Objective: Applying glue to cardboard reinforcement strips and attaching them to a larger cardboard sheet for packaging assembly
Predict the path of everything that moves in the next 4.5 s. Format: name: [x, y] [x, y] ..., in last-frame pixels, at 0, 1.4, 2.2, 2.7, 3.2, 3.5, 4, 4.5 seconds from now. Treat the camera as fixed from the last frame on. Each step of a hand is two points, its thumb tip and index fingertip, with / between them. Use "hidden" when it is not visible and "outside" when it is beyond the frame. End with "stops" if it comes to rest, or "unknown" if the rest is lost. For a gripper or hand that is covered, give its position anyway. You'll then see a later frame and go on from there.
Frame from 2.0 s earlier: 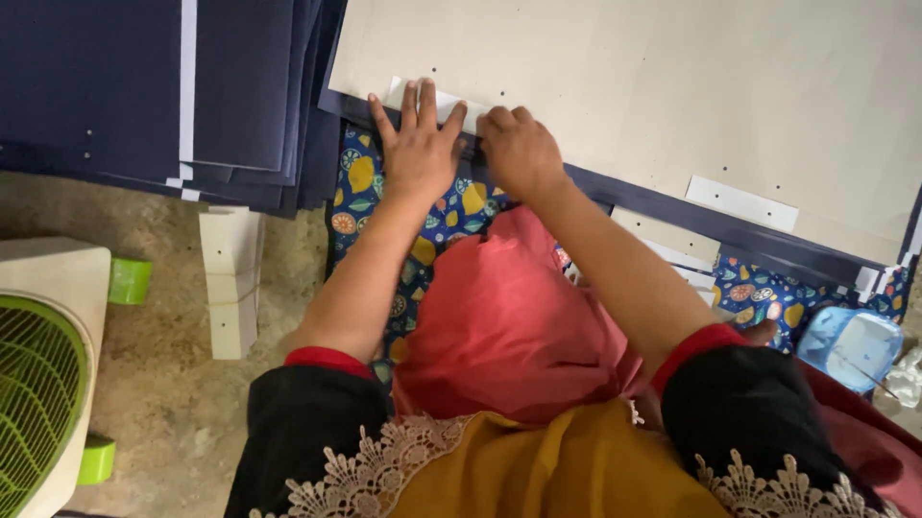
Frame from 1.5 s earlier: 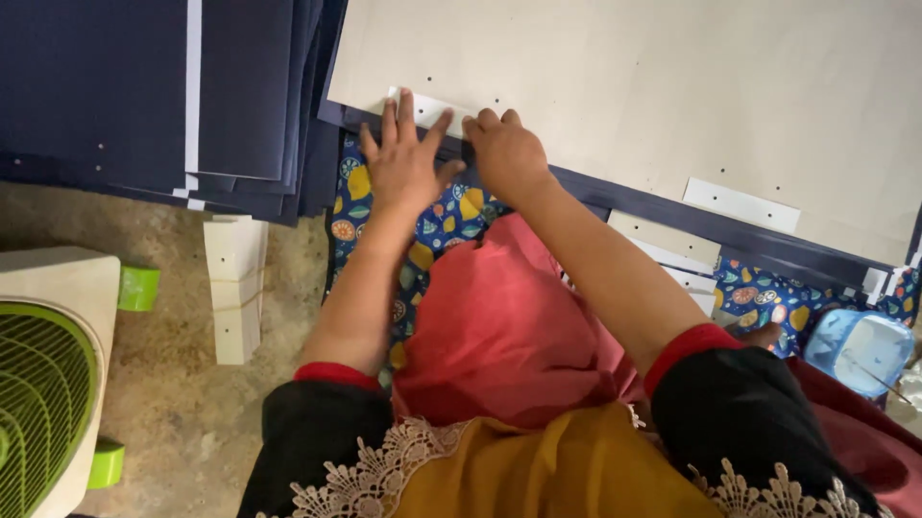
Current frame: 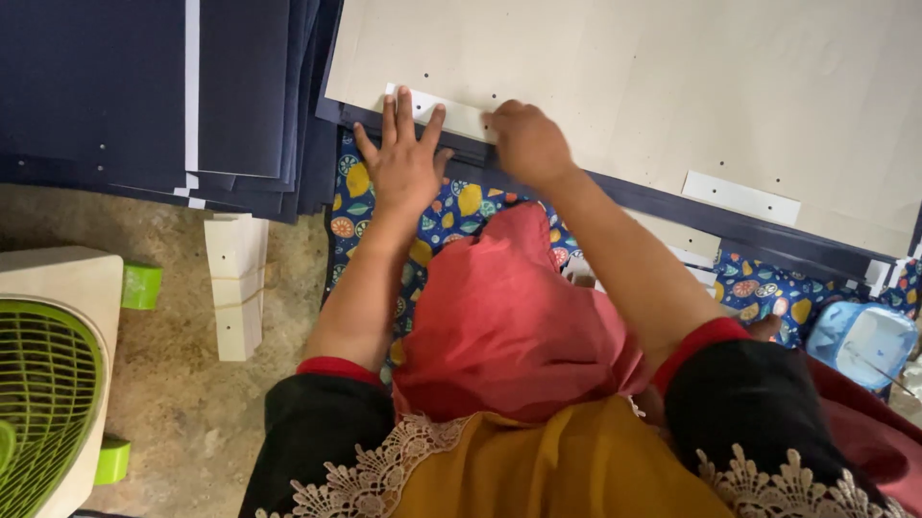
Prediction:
white cardboard reinforcement strip: [439, 112] [436, 116] [437, 117] [439, 117] [469, 128] [484, 123] stops
large navy and beige cardboard sheet: [628, 95] [628, 95] [628, 95] [628, 95] [628, 95] [628, 95] [628, 95] [666, 45]
left hand: [449, 149]/[441, 107] [454, 147]/[419, 96] [445, 157]/[438, 108] [461, 159]/[460, 107] [464, 152]/[458, 109] [484, 141]/[470, 69] [715, 222]/[726, 168] [672, 208]/[698, 152]
right hand: [504, 140]/[484, 118] [486, 153]/[475, 119] [488, 156]/[476, 120] [496, 156]/[486, 126] [554, 188]/[535, 164] [750, 277]/[729, 262] [824, 248]/[806, 240] [867, 216]/[879, 221]

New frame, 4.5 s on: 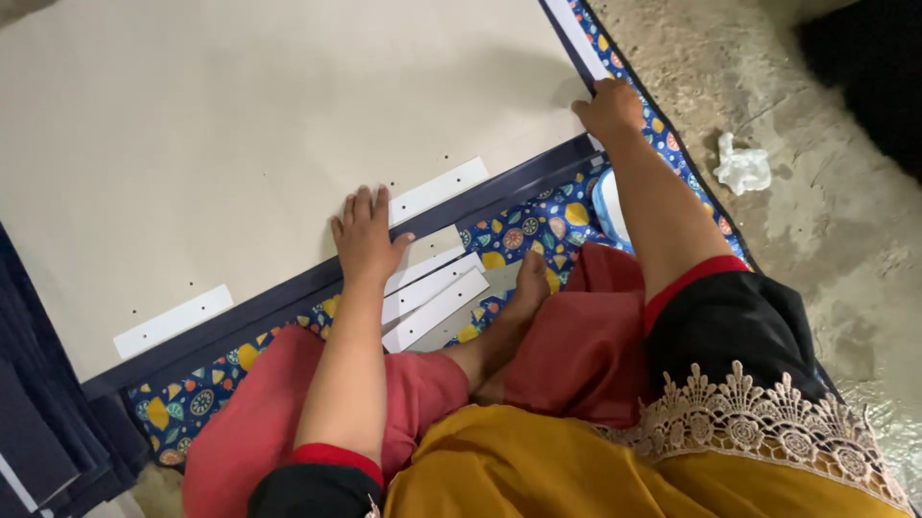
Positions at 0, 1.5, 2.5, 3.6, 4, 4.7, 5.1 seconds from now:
white cardboard reinforcement strip: [173, 321] [129, 298] [12, 213] hidden hidden hidden hidden
large navy and beige cardboard sheet: [295, 144] [238, 179] [299, 165] [403, 147] [382, 156] [356, 180] [357, 189]
left hand: [411, 235]/[382, 188] [372, 273]/[382, 230] [382, 279]/[328, 220] [371, 253]/[313, 202] [303, 249]/[248, 231] [264, 290]/[234, 282] [364, 263]/[347, 225]
right hand: [573, 104]/[593, 95] [491, 181]/[446, 152] [419, 227]/[404, 190] [513, 142]/[516, 127] [426, 203]/[398, 158] [403, 229]/[371, 200] [397, 234]/[371, 201]

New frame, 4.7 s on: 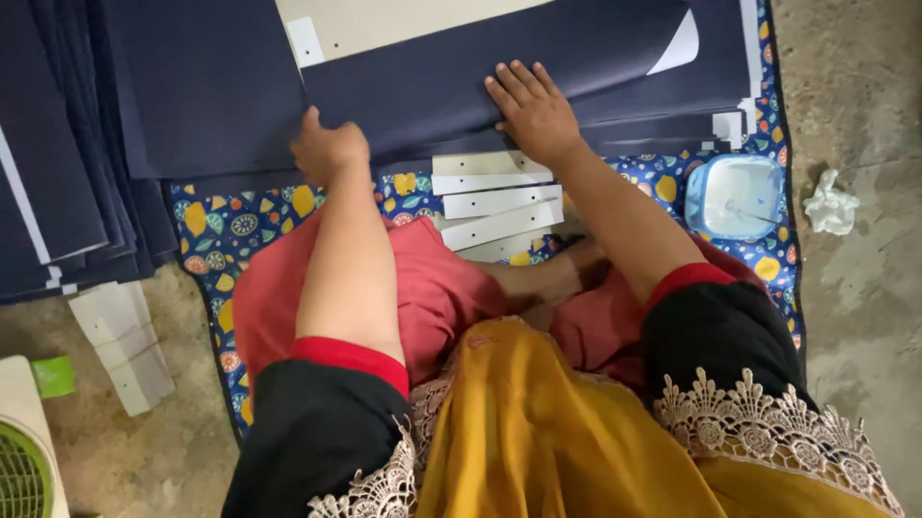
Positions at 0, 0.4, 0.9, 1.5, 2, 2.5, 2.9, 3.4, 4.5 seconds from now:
large navy and beige cardboard sheet: [468, 58] [471, 64] [472, 55] [498, 48] [504, 80] [503, 88] [503, 85] [543, 73] [485, 61]
left hand: [341, 129]/[312, 110] [451, 144]/[454, 94] [435, 132]/[448, 95] [473, 109]/[473, 80] [455, 137]/[467, 117] [462, 147]/[473, 136] [448, 140]/[439, 129] [369, 126]/[357, 144] [373, 119]/[375, 95]
right hand: [500, 125]/[486, 80] [492, 128]/[484, 81] [487, 123]/[477, 88] [521, 108]/[510, 77] [518, 135]/[511, 114] [504, 149]/[498, 125] [519, 138]/[507, 125] [560, 124]/[546, 109] [486, 98]/[459, 84]

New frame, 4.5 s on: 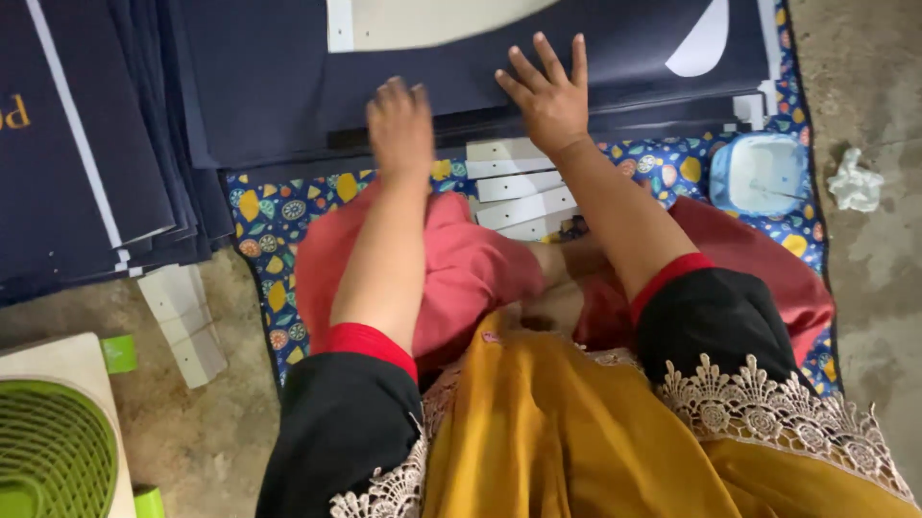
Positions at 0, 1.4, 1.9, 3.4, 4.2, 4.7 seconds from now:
large navy and beige cardboard sheet: [519, 50] [490, 38] [486, 32] [481, 47] stops
left hand: [414, 109]/[415, 86] [471, 144]/[452, 94] [471, 139]/[453, 94] [513, 96]/[488, 61] [519, 99]/[488, 63] [520, 100]/[488, 62]
right hand: [520, 85]/[495, 72] [479, 128]/[487, 82] [476, 125]/[480, 83] [659, 61]/[662, 68] [546, 106]/[546, 73] [536, 115]/[545, 76]

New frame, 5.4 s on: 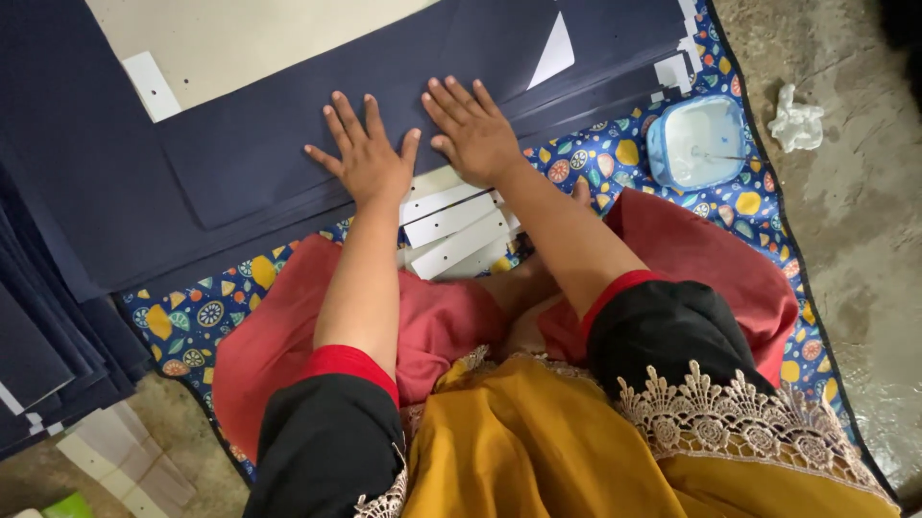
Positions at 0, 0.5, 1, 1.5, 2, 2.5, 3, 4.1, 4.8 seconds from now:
white cardboard reinforcement strip: hidden hidden hidden hidden hidden hidden hidden [229, 155] [465, 166]
large navy and beige cardboard sheet: [353, 86] [351, 92] [350, 93] [362, 89] [368, 90] [347, 76] [379, 24] [281, 31] [402, 21]
left hand: [413, 130]/[366, 97] [413, 130]/[365, 97] [415, 128]/[366, 93] [413, 132]/[368, 96] [260, 143]/[217, 134] [233, 149]/[183, 154] [305, 144]/[277, 143] [256, 168]/[251, 184] [281, 129]/[265, 134]
right hand: [431, 138]/[423, 95] [433, 118]/[430, 78] [554, 65]/[566, 28] [418, 131]/[410, 89] [432, 119]/[423, 82] [549, 55]/[571, 24] [363, 166]/[388, 132] [358, 176]/[350, 116] [342, 236]/[338, 175]

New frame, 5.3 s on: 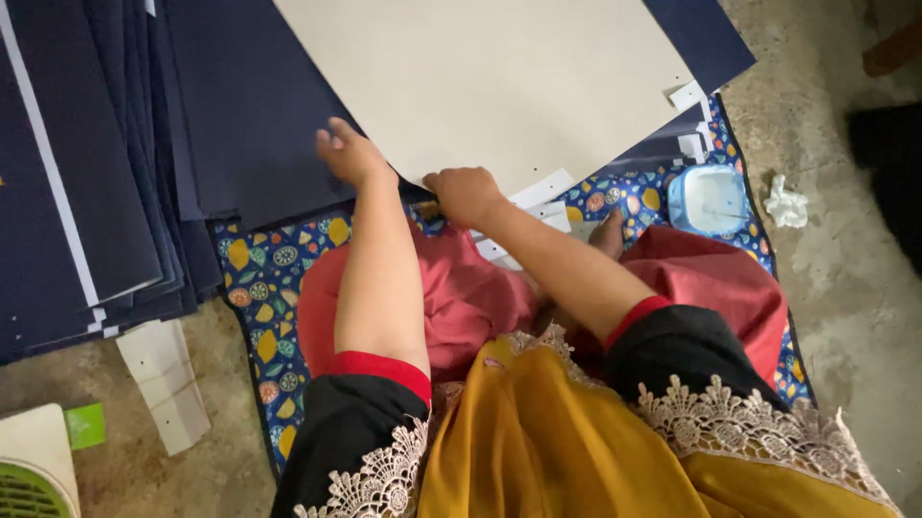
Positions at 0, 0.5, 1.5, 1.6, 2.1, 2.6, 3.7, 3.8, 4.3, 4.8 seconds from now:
large navy and beige cardboard sheet: [497, 86] [494, 91] [488, 99] [501, 101] [502, 107] [498, 103] [492, 113] [494, 113] [498, 112] [500, 101]
left hand: [332, 122]/[320, 131] [367, 100]/[338, 86] [446, 161]/[451, 103] [450, 166]/[461, 124] [461, 160]/[469, 126] [459, 149]/[476, 114] [464, 154]/[464, 126] [464, 153]/[464, 127] [467, 160]/[462, 128] [442, 143]/[428, 118]

